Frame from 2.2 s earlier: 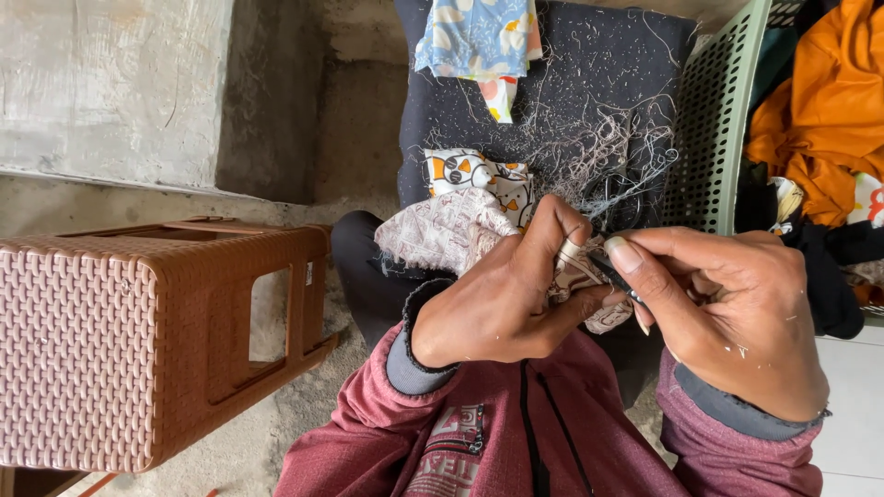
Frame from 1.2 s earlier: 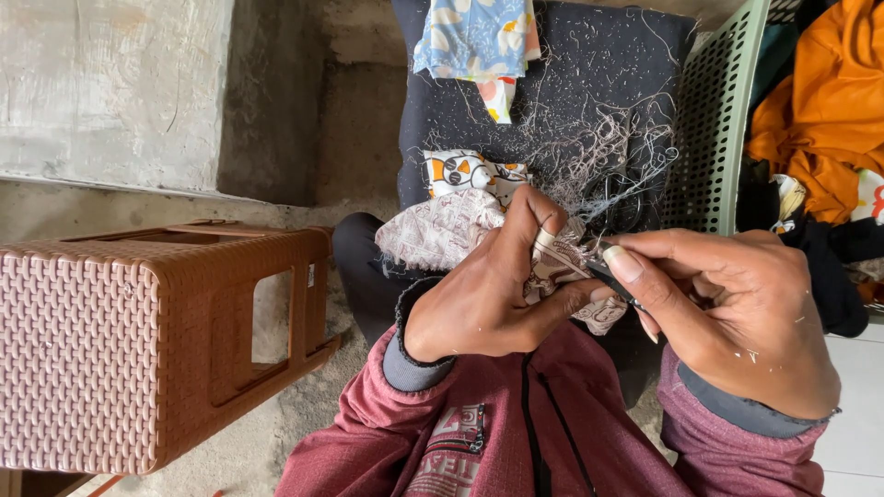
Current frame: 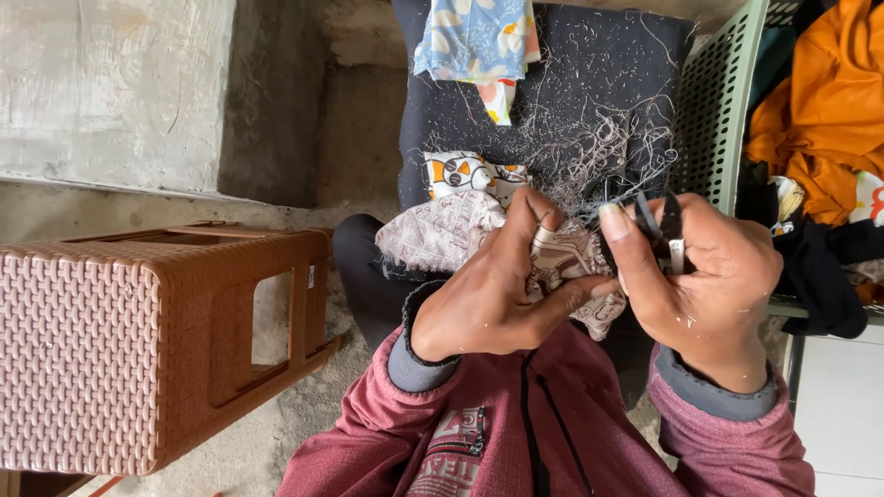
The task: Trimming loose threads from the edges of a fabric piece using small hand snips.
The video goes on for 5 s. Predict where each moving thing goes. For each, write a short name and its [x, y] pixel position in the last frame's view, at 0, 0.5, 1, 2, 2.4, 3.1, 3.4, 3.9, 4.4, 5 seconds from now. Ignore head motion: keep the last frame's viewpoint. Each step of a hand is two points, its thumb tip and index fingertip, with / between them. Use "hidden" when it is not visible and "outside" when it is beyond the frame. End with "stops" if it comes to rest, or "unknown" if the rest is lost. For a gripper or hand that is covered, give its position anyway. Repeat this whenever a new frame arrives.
cream fabric piece with maroon print: [566, 262] [565, 266] [568, 272] [560, 284] [543, 257] [559, 260] [553, 255] [548, 251] [529, 252] [551, 277]
small black thread snips: [663, 232] [684, 215] [703, 192] [820, 42] [652, 222] [683, 254] [712, 256] [748, 250] [719, 253] [661, 278]
left hand: [604, 286]/[553, 243] [604, 290]/[561, 239] [604, 300]/[555, 244] [585, 320]/[574, 264] [576, 281]/[529, 235] [544, 233]/[487, 222] [529, 211]/[457, 213] [516, 214]/[436, 219] [566, 257]/[490, 223] [598, 312]/[537, 256]
right hand: [609, 215]/[647, 258] [630, 197]/[640, 215] [654, 189]/[668, 214] [747, 25]/[742, 33] [598, 273]/[577, 212] [612, 295]/[653, 281] [636, 289]/[670, 258] [660, 245]/[684, 238] [633, 260]/[635, 238] [584, 279]/[577, 273]

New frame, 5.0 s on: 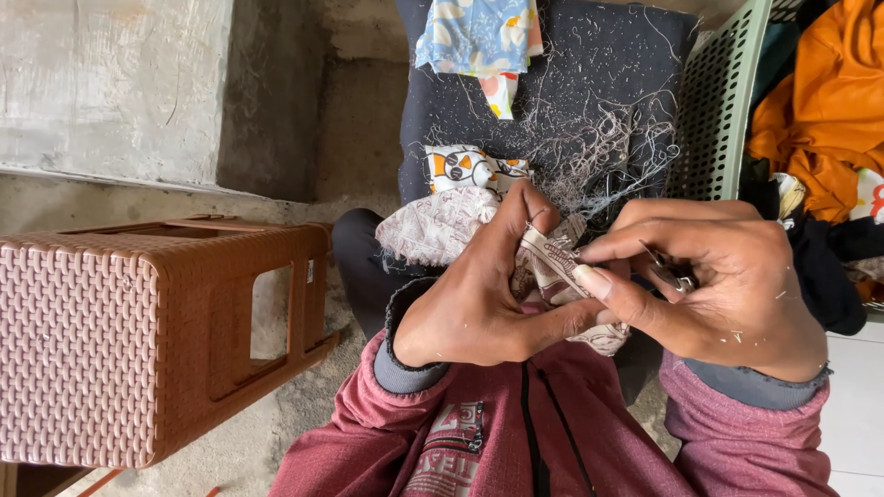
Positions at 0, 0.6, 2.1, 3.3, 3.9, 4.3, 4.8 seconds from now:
cream fabric piece with maroon print: [555, 269] [563, 275] [566, 276] [563, 276] [545, 255] [545, 244] [556, 244]
small black thread snips: [667, 271] [679, 252] [674, 255] [678, 253] [669, 255] [676, 234] [662, 208]
left hand: [603, 304]/[542, 248] [610, 308]/[543, 241] [611, 317]/[546, 251] [605, 309]/[541, 245] [591, 282]/[520, 226] [593, 263]/[541, 210] [577, 220]/[559, 228]
right hand: [588, 272]/[581, 266] [610, 257]/[613, 265] [611, 267]/[608, 280] [614, 266]/[615, 278] [592, 291]/[596, 263] [606, 227]/[615, 235] [612, 193]/[620, 202]

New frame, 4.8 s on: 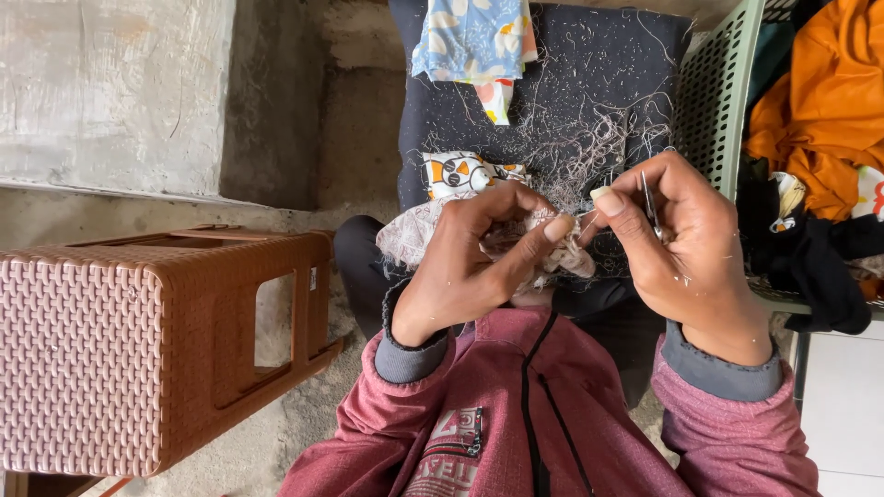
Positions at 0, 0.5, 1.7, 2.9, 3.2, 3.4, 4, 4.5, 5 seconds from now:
cream fabric piece with maroon print: [546, 248] [534, 247] [555, 267] [536, 261] [544, 268] [541, 266] [520, 254] [520, 255] [545, 266]
small black thread snips: [651, 211] [636, 220] [660, 192] [636, 220] [646, 215] [667, 195] [709, 201] [641, 260] [666, 221]
left hand: [565, 225]/[549, 232] [572, 264]/[527, 251] [604, 314]/[567, 252] [584, 299]/[541, 249] [587, 309]/[544, 243] [586, 305]/[543, 241] [564, 291]/[513, 223] [566, 293]/[519, 225] [580, 292]/[532, 303]
right hand: [601, 197]/[610, 206] [590, 215]/[588, 221] [609, 185]/[617, 208] [563, 257]/[562, 212] [576, 210]/[584, 219] [607, 191]/[601, 215] [632, 200]/[630, 206] [583, 270]/[590, 286] [567, 227]/[659, 249]

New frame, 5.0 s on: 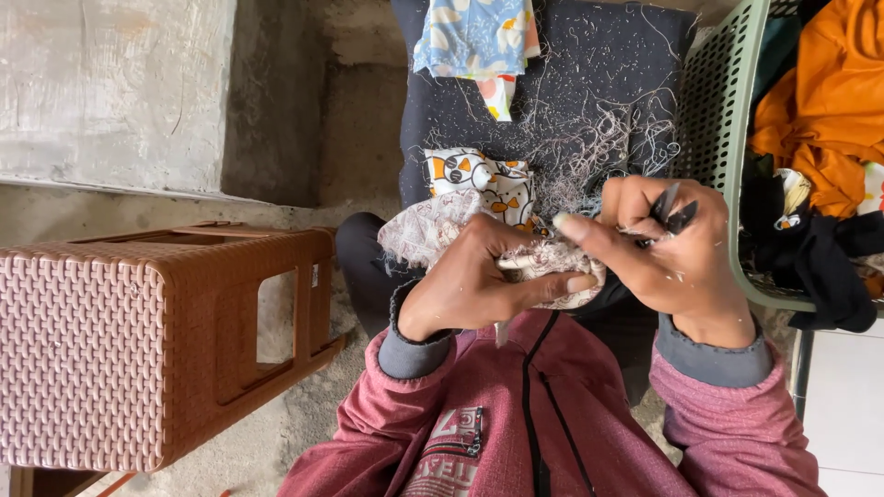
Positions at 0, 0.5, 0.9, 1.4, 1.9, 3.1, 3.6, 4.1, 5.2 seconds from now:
cream fabric piece with maroon print: [546, 262] [518, 265] [526, 258] [537, 252] [524, 222] [542, 242] [550, 270] [544, 277] [539, 259]
small black thread snips: [668, 217] [776, 147] [638, 226] [682, 221] [744, 223] [656, 256] [669, 258] [677, 253] [680, 237]
left hand: [582, 289]/[533, 300] [545, 274]/[547, 265] [556, 259]/[501, 284] [526, 219]/[480, 267] [465, 174]/[441, 235] [540, 191]/[481, 244] [563, 215]/[481, 258] [563, 258]/[552, 266] [573, 252]/[564, 245]
right hand: [568, 223]/[661, 245] [696, 98]/[736, 176] [567, 262]/[541, 212] [595, 258]/[633, 250] [645, 222]/[686, 246] [574, 258]/[581, 267] [575, 257]/[588, 261] [598, 244]/[596, 251] [612, 202]/[602, 198]

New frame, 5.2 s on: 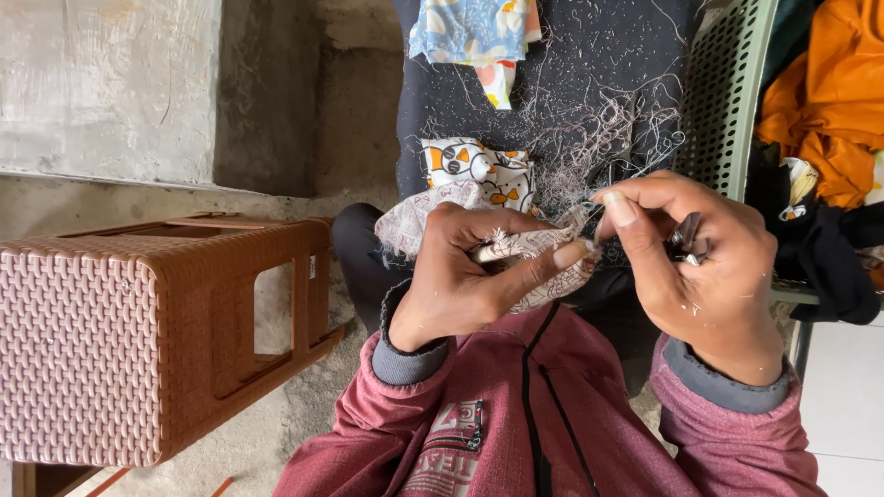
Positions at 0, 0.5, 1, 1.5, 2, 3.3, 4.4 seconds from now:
cream fabric piece with maroon print: [539, 262] [536, 251] [567, 253] [584, 252] [543, 254] [545, 265] [547, 266]
small black thread snips: [688, 240] [706, 224] [731, 226] [762, 258] [735, 270] [599, 254] [662, 271]
left hand: [574, 256]/[564, 247] [586, 275]/[580, 247] [535, 220]/[532, 244] [565, 239]/[543, 229] [606, 276]/[530, 240] [605, 276]/[538, 247] [601, 288]/[530, 252]
right hand: [616, 202]/[605, 198] [635, 221]/[603, 172] [631, 237]/[645, 223] [655, 252]/[742, 237] [761, 249]/[686, 184] [619, 242]/[601, 210] [581, 257]/[581, 251]

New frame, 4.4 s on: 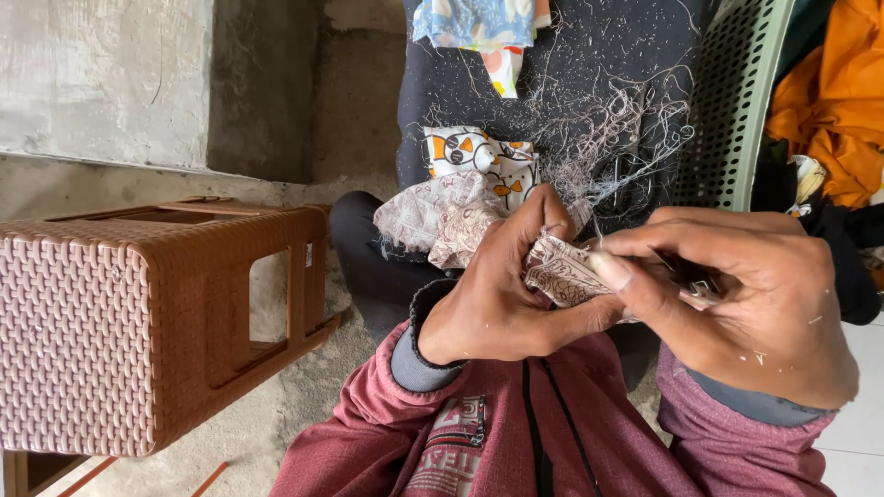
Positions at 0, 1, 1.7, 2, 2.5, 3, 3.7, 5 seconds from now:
cream fabric piece with maroon print: [564, 269] [569, 262] [563, 262] [567, 264] [569, 259] [543, 251] [555, 252] [549, 239]
small black thread snips: [687, 279] [713, 252] [710, 275] [703, 272] [704, 262] [774, 226] [695, 268] [739, 210]
left hand: [621, 295]/[546, 255] [628, 294]/[546, 244] [616, 287]/[540, 239] [615, 291]/[545, 236] [629, 290]/[548, 240] [608, 275]/[519, 229] [612, 278]/[537, 231] [617, 262]/[526, 203]
right hand: [600, 262]/[599, 254] [648, 216]/[642, 219] [618, 281]/[620, 254] [624, 270]/[621, 257] [634, 253]/[628, 250] [695, 201]/[682, 198] [610, 258]/[607, 254] [687, 188]/[682, 189]

